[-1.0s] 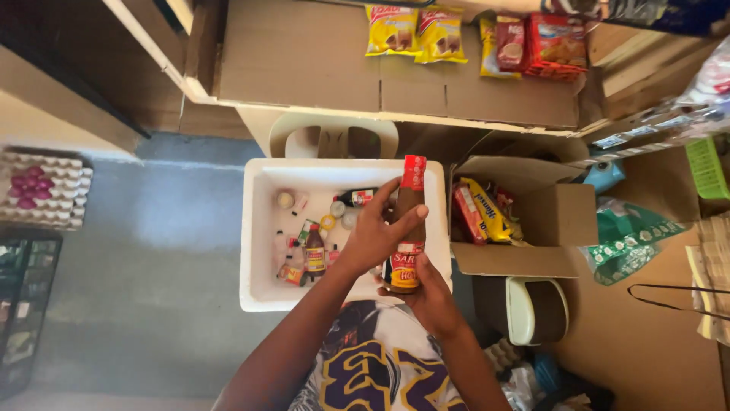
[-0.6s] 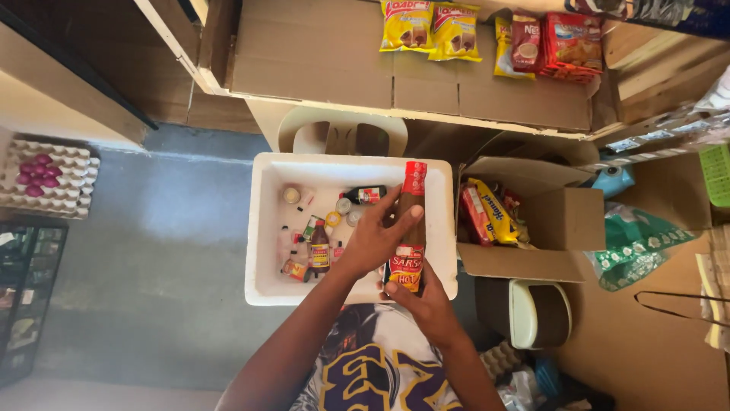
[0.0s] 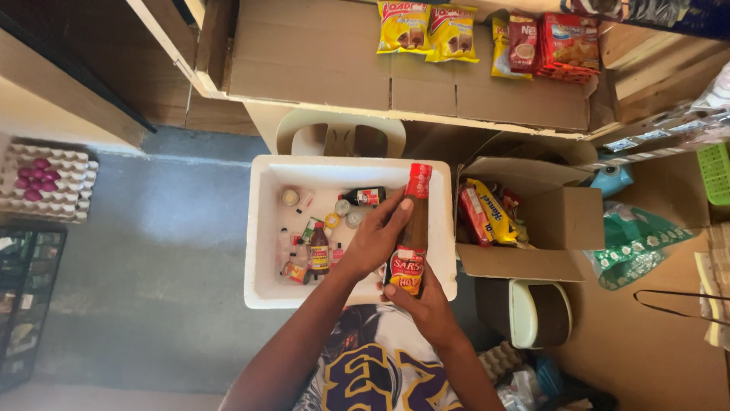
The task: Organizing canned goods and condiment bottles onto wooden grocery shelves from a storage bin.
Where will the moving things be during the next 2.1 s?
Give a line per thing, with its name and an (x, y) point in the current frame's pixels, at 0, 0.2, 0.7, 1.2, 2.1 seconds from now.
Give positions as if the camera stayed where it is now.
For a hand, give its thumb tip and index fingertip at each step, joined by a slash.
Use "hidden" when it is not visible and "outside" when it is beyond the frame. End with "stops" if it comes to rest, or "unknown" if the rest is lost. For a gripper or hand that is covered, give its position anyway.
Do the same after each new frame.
brown sauce bottle with red cap: (412, 234) (415, 235) (420, 240) (420, 238) (443, 263)
left hand: (409, 206)/(410, 190) (410, 209)/(411, 190) (407, 214)/(424, 206) (423, 228)/(420, 203) (432, 220)/(450, 224)
right hand: (391, 286)/(394, 259) (395, 289)/(396, 263) (412, 301)/(397, 266) (402, 284)/(394, 261) (434, 306)/(409, 266)

